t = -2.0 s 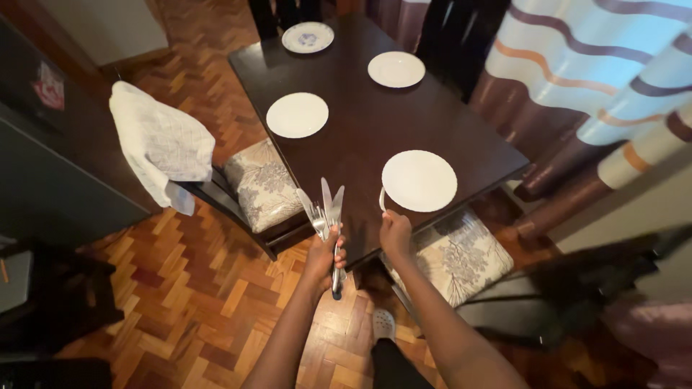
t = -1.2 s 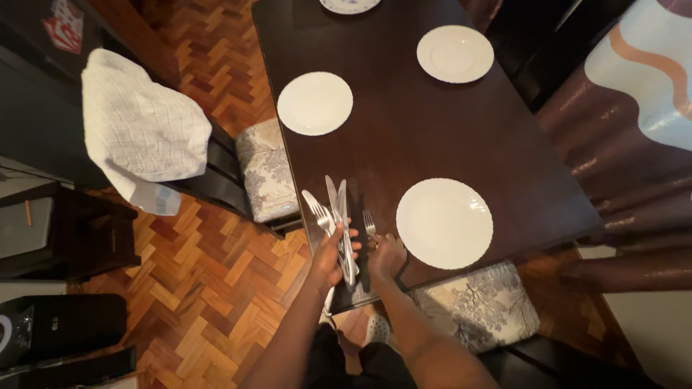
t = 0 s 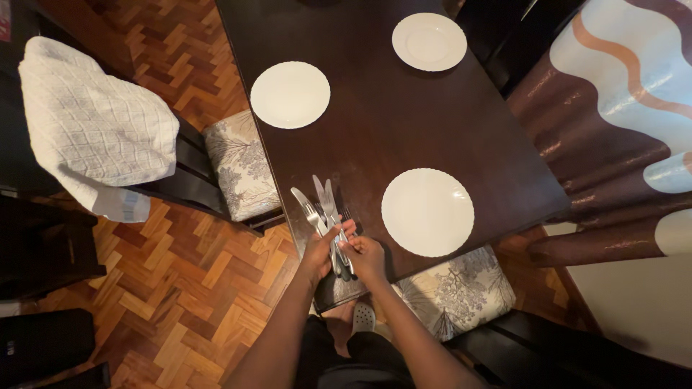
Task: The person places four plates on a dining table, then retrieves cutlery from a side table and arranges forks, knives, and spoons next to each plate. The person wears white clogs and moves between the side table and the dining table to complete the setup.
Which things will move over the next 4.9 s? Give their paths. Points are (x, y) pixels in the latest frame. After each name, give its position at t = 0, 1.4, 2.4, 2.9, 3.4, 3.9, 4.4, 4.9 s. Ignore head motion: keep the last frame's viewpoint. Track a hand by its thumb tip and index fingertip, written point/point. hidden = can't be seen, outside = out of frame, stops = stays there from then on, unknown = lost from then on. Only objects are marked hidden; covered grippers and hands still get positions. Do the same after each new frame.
bunch of knives and forks: (329, 225) (344, 223) (348, 218) (341, 216) (349, 215) outside outside outside
silver table knife: (333, 211) (372, 221) (371, 217) (370, 215) (370, 215) (370, 215) hidden hidden
left hand: (338, 226)/(342, 217) (351, 220)/(359, 215) (354, 215)/(365, 211) (342, 212)/(358, 208) (357, 210)/(366, 209) outside outside outside
right hand: (342, 245)/(346, 247) (372, 241)/(373, 248) (362, 229)/(368, 226) (358, 230)/(363, 222) (361, 241)/(374, 221) outside outside outside

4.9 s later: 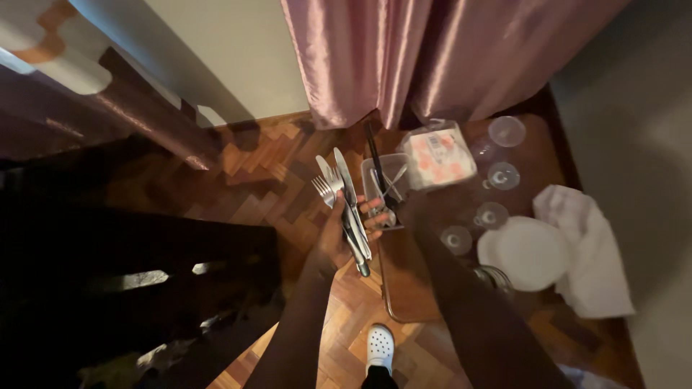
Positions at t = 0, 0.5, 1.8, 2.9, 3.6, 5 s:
bunch of knives and forks: (346, 207) (327, 209) (343, 196) (356, 191) (338, 218) outside
bunch of spoons: (387, 197) (387, 197) (368, 176) (403, 187) (592, 342) hidden
left hand: (336, 194)/(365, 198) (329, 200)/(342, 205) (358, 197)/(360, 203) (371, 191)/(376, 192) (330, 188)/(351, 198) outside
right hand: (398, 197)/(402, 194) (385, 198)/(390, 195) (361, 198)/(372, 194) (403, 183)/(406, 183) (506, 221)/(521, 212) outside

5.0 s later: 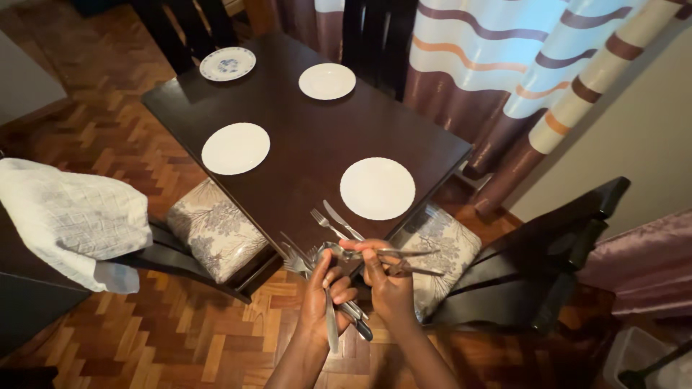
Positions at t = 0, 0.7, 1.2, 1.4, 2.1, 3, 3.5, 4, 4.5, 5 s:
bunch of knives and forks: (322, 283) (270, 196) (273, 178) (278, 174) (291, 166) (237, 185) (184, 190) (190, 161) (192, 129) (175, 105)
small silver spoon: hidden (427, 169) (406, 170) (410, 175) (406, 169) (413, 146) stops
silver spoon: hidden (308, 200) (305, 189) (310, 186) (320, 180) (283, 196) (253, 199) (275, 183) (295, 180) (300, 174)
silver spoon: hidden (435, 167) (415, 191) (434, 186) (432, 173) hidden hidden (268, 189) (294, 179) (300, 165)
left hand: (323, 254)/(328, 264) (282, 181)/(285, 184) (289, 168)/(290, 174) (296, 165)/(296, 169) (308, 157)/(308, 162) (259, 173)/(257, 183) (201, 177)/(211, 186) (211, 165)/(206, 174) (200, 134)/(211, 137) (185, 108)/(195, 113)
right hand: (368, 248)/(357, 249) (432, 156)/(420, 159) (418, 164)/(410, 169) (424, 174)/(423, 179) (415, 177)/(424, 182) (285, 192)/(289, 179) (235, 204)/(236, 202) (252, 176)/(249, 177) (278, 171)/(280, 173) (282, 161)/(289, 173)

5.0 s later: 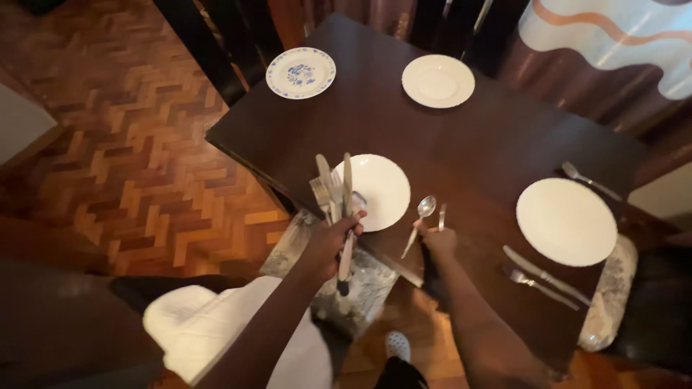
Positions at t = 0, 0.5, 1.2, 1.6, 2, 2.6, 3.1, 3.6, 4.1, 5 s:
bunch of knives and forks: (338, 211) (319, 221) (263, 196) (214, 155) (196, 127) (247, 103) (284, 119) (295, 131) (304, 140) (305, 139)
silver fork: hidden hidden hidden hidden hidden hidden hidden (235, 51) (251, 63) (209, 20)
silver spoon: (441, 225) (404, 261) (324, 224) (272, 200) (222, 176) (253, 154) (275, 170) (312, 204) (315, 214) (314, 203)
left hand: (358, 215)/(365, 215) (334, 228)/(342, 230) (274, 207)/(291, 196) (225, 162)/(241, 157) (209, 123)/(218, 125) (256, 113)/(261, 115) (289, 115)/(291, 129) (297, 137)/(303, 138) (307, 144)/(312, 146) (305, 146)/(313, 146)
right hand: (417, 222)/(426, 234) (419, 229)/(409, 241) (293, 210)/(302, 223) (223, 188)/(241, 205) (190, 158)/(203, 168) (223, 137)/(236, 139) (264, 148)/(267, 153) (318, 196)/(316, 200) (316, 197)/(320, 204) (317, 179)/(318, 188)

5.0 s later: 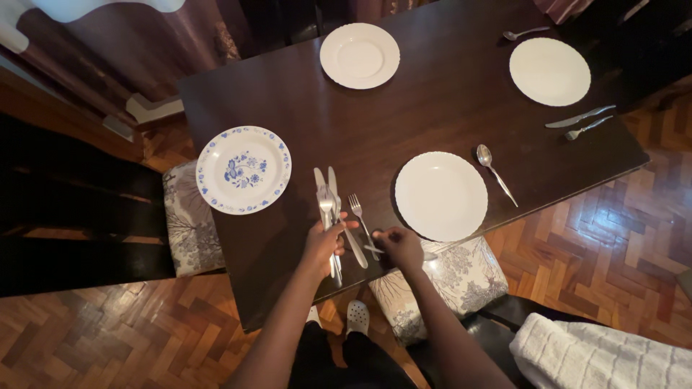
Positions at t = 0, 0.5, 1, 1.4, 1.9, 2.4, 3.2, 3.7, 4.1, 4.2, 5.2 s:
bunch of knives and forks: (332, 219) (348, 221) (347, 229) (352, 236) (351, 237) (338, 237) (333, 238) (330, 238) (338, 236) (339, 235) (328, 242)
silver table knife: hidden hidden (361, 208) (388, 198) (389, 191) (389, 220) (384, 218) (387, 224) stops
silver spoon: (398, 254) hidden hidden hidden hidden (398, 252) (411, 241) (397, 242) (419, 244) (414, 245) (363, 267)
left hand: (344, 225)/(344, 216) (362, 228)/(366, 233) (360, 234)/(364, 237) (358, 236)/(362, 246) (358, 232)/(365, 242) (344, 248)/(358, 233) (337, 247)/(355, 233) (341, 239)/(350, 233) (352, 239)/(358, 234) (354, 236)/(358, 232) (344, 239)/(353, 244)
right hand: (374, 235)/(381, 240) (370, 202)/(369, 195) (364, 214)/(360, 215) (396, 193)/(395, 201) (380, 211)/(370, 211) (388, 236)/(393, 239) (383, 233)/(395, 234) (396, 221)/(403, 233) (416, 225)/(407, 227) (413, 226)/(407, 231) (344, 260)/(344, 263)

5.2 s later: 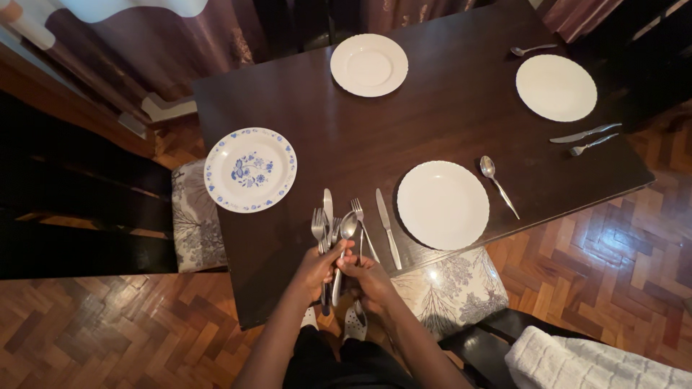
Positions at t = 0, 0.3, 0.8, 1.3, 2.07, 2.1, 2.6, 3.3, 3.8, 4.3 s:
bunch of knives and forks: (327, 243) (297, 248) (216, 225) (193, 200) (177, 220) (176, 221) (170, 236) (175, 232) (166, 237) (166, 225)
silver spoon: (343, 251) (336, 251) (282, 256) (268, 248) (249, 235) stops
silver spoon: (360, 270) (347, 274) (291, 280) (270, 278) (261, 272) (260, 274) (177, 293) (147, 287) (163, 277) (188, 256)
left hand: (343, 242)/(352, 248) (313, 246)/(319, 247) (228, 220)/(238, 221) (203, 209)/(213, 214) (186, 218)/(200, 226) (186, 219)/(200, 228) (173, 238)/(192, 239) (173, 228)/(188, 230) (172, 232)/(184, 235) (168, 222)/(181, 227)
right hand: (341, 263)/(342, 265) (330, 258)/(329, 260) (279, 257)/(284, 263) (268, 249)/(271, 256) (282, 262)/(273, 255) (281, 265)/(273, 257) (182, 256)/(185, 259) (166, 244)/(168, 248) (165, 233)/(168, 238) (187, 221)/(190, 225)

